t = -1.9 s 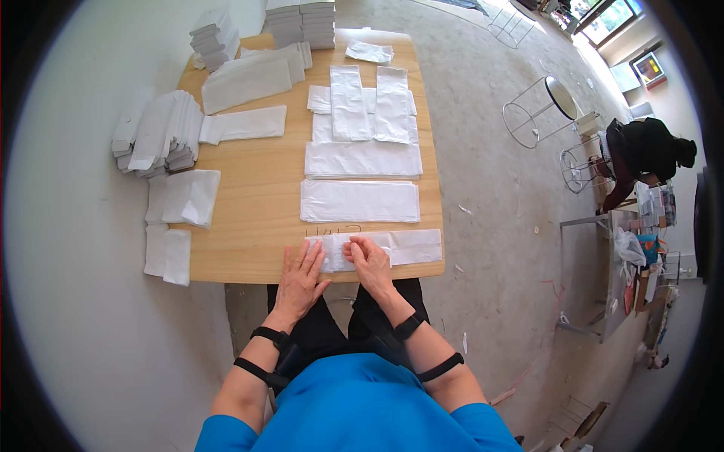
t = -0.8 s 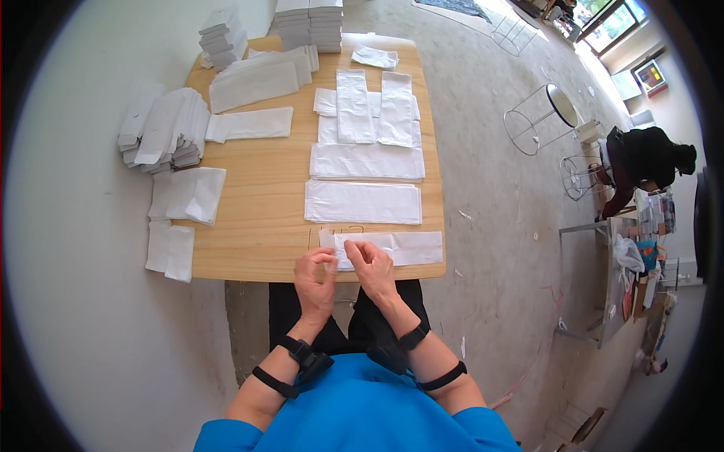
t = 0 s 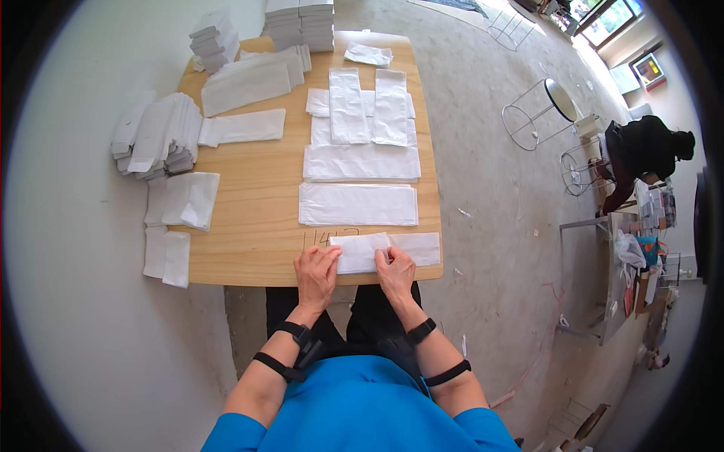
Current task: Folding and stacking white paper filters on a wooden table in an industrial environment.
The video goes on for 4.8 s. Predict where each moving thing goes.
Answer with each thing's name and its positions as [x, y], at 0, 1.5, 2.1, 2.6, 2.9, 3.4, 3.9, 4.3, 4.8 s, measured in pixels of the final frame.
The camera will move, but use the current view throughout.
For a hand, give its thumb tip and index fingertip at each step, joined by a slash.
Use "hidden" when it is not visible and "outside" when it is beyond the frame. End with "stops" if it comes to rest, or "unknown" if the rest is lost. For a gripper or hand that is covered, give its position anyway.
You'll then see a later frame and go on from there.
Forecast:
white paper filter sheet: [359, 205] [360, 207] [340, 204] [320, 249] [325, 258] [329, 251] [329, 251] [326, 251] [321, 253]
left hand: [337, 261]/[340, 252] [292, 221]/[294, 217] [294, 196]/[303, 196] [257, 243]/[262, 245] [270, 251]/[271, 256] [275, 238]/[274, 243] [272, 240]/[269, 240] [375, 269]/[376, 262] [375, 263]/[372, 259]
right hand: [381, 250]/[384, 259] [336, 209]/[342, 208] [399, 198]/[373, 195] [382, 247]/[378, 248] [382, 255]/[385, 254] [384, 251]/[387, 252] [385, 250]/[390, 252] [387, 268]/[393, 268] [386, 268]/[389, 270]

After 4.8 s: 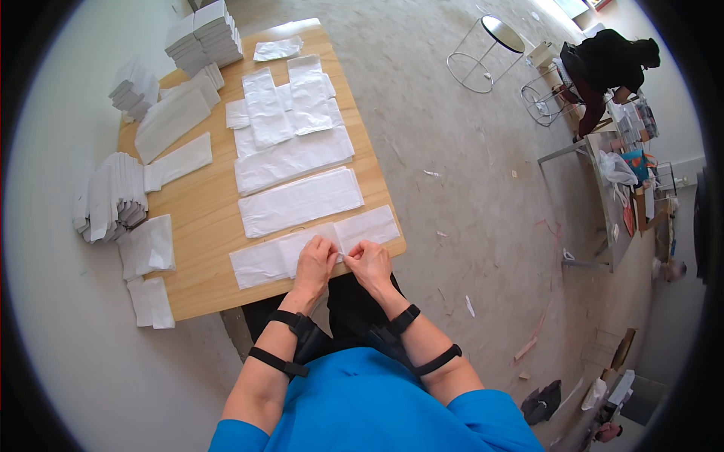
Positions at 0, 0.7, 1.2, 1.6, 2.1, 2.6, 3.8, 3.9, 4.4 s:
white paper filter sheet: [371, 226] [371, 226] [371, 226] [371, 226] [371, 226] [365, 232] [369, 231] [368, 230] [357, 234]
white paper filter sheet: [284, 258] [286, 257] [282, 257] [282, 257] [269, 253] [244, 275] stops
left hand: [336, 255]/[332, 251] [335, 257]/[328, 250] [330, 250]/[325, 250] [329, 249]/[323, 251] [257, 258]/[261, 260] [301, 282]/[283, 251] [340, 251]/[337, 236] [341, 252]/[337, 234] [339, 252]/[333, 226]
right hand: [350, 256]/[354, 257] [342, 248]/[348, 246] [337, 246]/[349, 238] [355, 231]/[361, 229] [348, 245]/[343, 237] [382, 225]/[384, 223] [399, 225]/[405, 226] [398, 226]/[404, 227] [380, 235]/[386, 230]

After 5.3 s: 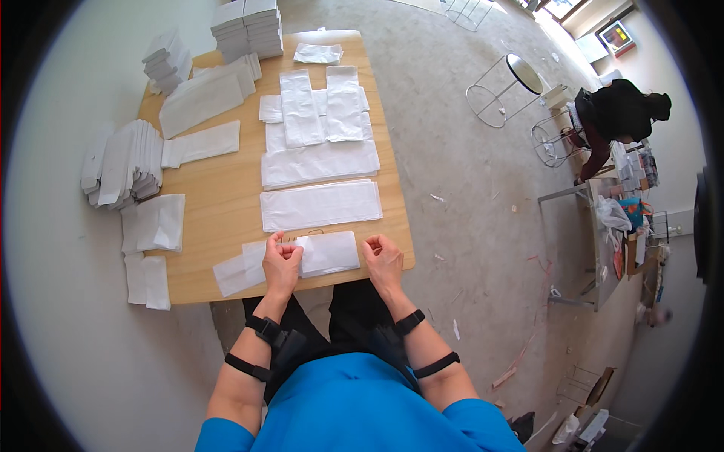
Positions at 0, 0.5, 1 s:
left hand: [300, 248]/[283, 234] [297, 244]/[288, 236] [285, 250]/[280, 245]

